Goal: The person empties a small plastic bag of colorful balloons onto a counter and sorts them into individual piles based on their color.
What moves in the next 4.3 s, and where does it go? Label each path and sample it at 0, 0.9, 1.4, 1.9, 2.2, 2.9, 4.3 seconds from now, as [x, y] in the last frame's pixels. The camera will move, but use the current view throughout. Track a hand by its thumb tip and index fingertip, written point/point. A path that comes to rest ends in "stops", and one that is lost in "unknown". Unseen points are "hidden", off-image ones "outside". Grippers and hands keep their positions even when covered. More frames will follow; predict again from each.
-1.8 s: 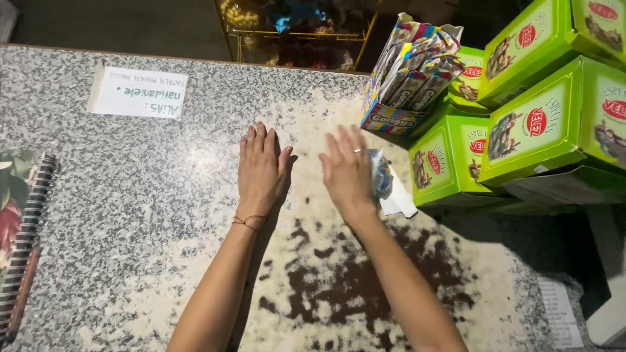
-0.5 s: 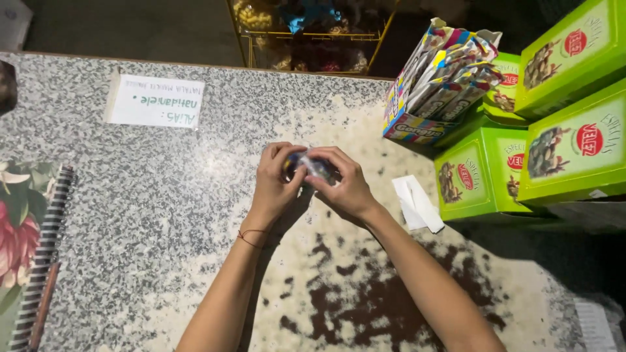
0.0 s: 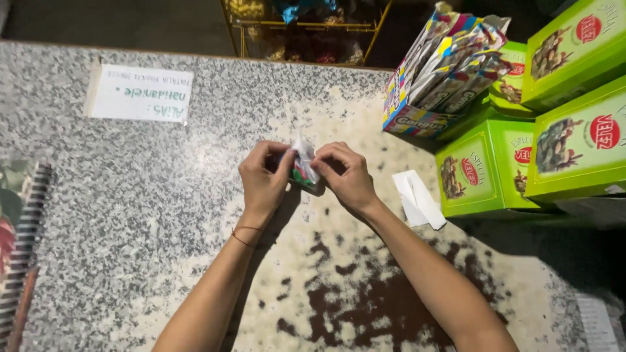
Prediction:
small clear plastic bag: [304, 166] [302, 168] [307, 192] [321, 165] [322, 161] [317, 172] [313, 163]
bunch of mixed-color balloons: [303, 174] [294, 182] [301, 202] [316, 148] [315, 146] hidden [311, 147]
left hand: [292, 150]/[289, 149] [272, 142]/[279, 146] [299, 151]/[297, 149] [318, 174]/[305, 164] [319, 174]/[311, 172] [333, 187]/[316, 160] [271, 138]/[280, 142]
right hand: [311, 160]/[314, 164] [323, 149]/[327, 147] [313, 177]/[312, 169] [310, 164]/[313, 157] [309, 170]/[315, 164] [303, 173]/[318, 161] [343, 136]/[338, 136]

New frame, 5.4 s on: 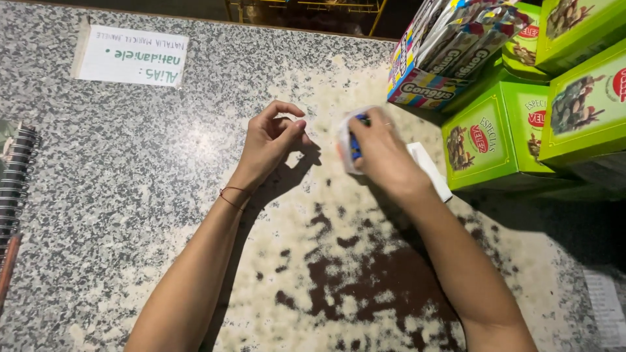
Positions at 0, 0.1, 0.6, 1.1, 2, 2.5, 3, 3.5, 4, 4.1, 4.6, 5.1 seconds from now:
small clear plastic bag: [354, 143] [370, 142] [374, 145] stops
bunch of mixed-color balloons: [356, 142] [369, 141] [376, 130] [373, 119] [307, 170] stops
bunch of orange balloons: hidden hidden [374, 142] [374, 142] [374, 142] [374, 142] [374, 142] [370, 141] [376, 119] [356, 127] [314, 176] [314, 176]
left hand: [307, 123]/[306, 114] [308, 122]/[307, 114] [304, 122]/[305, 115] [302, 120]/[303, 113] [296, 113]/[298, 110] stops
right hand: [359, 167]/[350, 134] [371, 163]/[362, 129] [392, 137]/[374, 120] [384, 126]/[368, 117] [306, 166]/[293, 145] [376, 121]/[372, 119] [391, 136]/[385, 134] [370, 156]/[364, 140] [387, 118]/[375, 114] [367, 135]/[354, 125] [325, 173]/[318, 151] [387, 148]/[382, 144]

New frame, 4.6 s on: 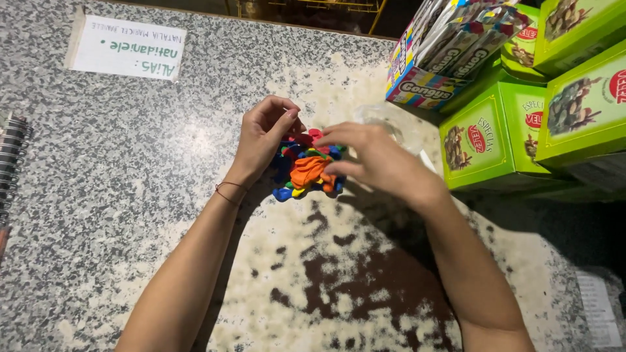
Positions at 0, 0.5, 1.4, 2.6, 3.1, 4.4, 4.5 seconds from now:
small clear plastic bag: [379, 125] [379, 125] [362, 146] [385, 138] [394, 139] [382, 136] [382, 128]
right hand: [323, 171]/[317, 148] [386, 147]/[381, 143] [358, 154]/[348, 142] [371, 119]/[370, 116] [381, 149]/[387, 147] [375, 161]/[378, 155] [374, 154]/[374, 152]

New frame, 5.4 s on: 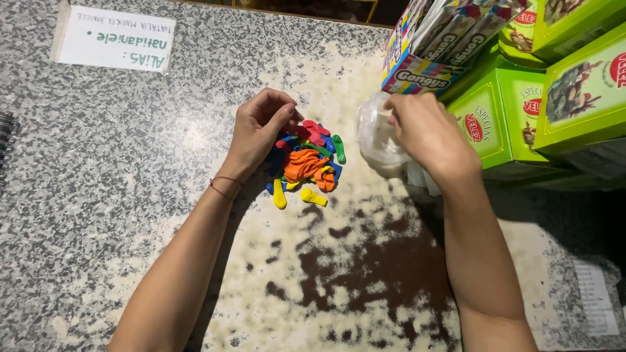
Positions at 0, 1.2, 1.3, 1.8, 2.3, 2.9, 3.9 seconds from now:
small clear plastic bag: [383, 132] [409, 119] stops
bunch of mixed-color balloons: [304, 158] [317, 210] [316, 211] [315, 202] stops
bunch of orange balloons: [307, 165] [323, 219] stops
red balloon: hidden hidden hidden [324, 176] [316, 142] [305, 118] [311, 118]
left hand: [295, 107]/[298, 104] [335, 164]/[341, 152] [341, 182]/[334, 160] [333, 188]/[326, 173] [319, 154]/[319, 151] [306, 116]/[303, 141] [304, 126]/[312, 122]
right hand: [391, 124]/[388, 130] [343, 90]/[323, 105] [349, 88]/[328, 101] [343, 91]/[325, 105] [339, 93]/[322, 107] [307, 127]/[308, 113] [324, 105]/[325, 97]

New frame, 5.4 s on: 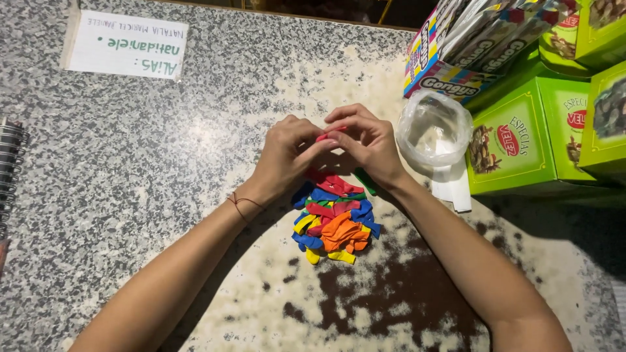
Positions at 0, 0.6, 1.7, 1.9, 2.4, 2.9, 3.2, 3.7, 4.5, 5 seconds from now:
red balloon: [332, 133] [353, 135] [326, 130] [326, 130] [337, 128] [325, 124] [330, 132] [318, 144] [306, 136] [296, 112]
left hand: [337, 143]/[330, 143] [343, 160]/[342, 169] [332, 139]/[326, 135] [325, 136]/[323, 136] [330, 142]/[324, 147] [322, 132]/[323, 124] [332, 140]/[335, 133] [292, 118]/[302, 103] [276, 114]/[284, 96] [275, 113]/[284, 100]
right hand: [328, 133]/[324, 127] [381, 93]/[373, 93] [332, 125]/[327, 127] [335, 124]/[326, 130] [346, 116]/[344, 121] [352, 108]/[335, 137] [339, 129]/[346, 126] [320, 107]/[330, 99] [294, 126]/[299, 127] [275, 77]/[284, 81]

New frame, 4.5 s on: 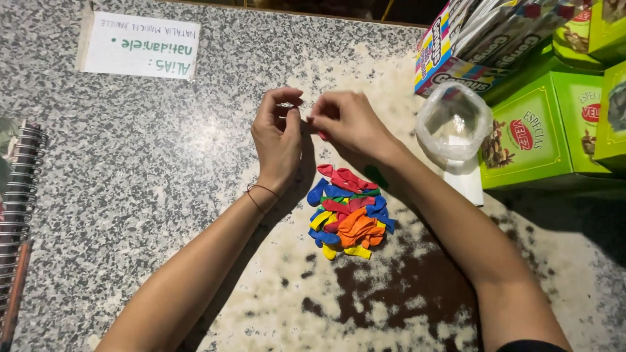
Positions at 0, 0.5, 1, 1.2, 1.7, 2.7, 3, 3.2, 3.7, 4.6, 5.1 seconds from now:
red balloon: [321, 133] [311, 110] [300, 85] stops
red balloon: [347, 178] [347, 178] [347, 178] [347, 178] [355, 166] [357, 152] [353, 143] [352, 141] [352, 139] [329, 121] [347, 133]
left hand: [291, 112]/[299, 94] [291, 111]/[300, 98] [296, 112]/[307, 101] [301, 112]/[313, 106] [332, 122]/[333, 107] [361, 157]/[348, 158] [356, 151]/[349, 154] [355, 151]/[348, 153] [356, 148]/[346, 160] [299, 103]/[305, 135] [347, 125]/[332, 142]
right hand: [307, 124]/[312, 124] [287, 75]/[296, 79] [366, 132]/[363, 124] [356, 144]/[355, 138] [347, 156]/[350, 155] [360, 138]/[360, 120] [355, 143]/[357, 123] [352, 139]/[352, 142] [355, 130]/[353, 135] [359, 130]/[356, 129] [354, 133]/[354, 130]

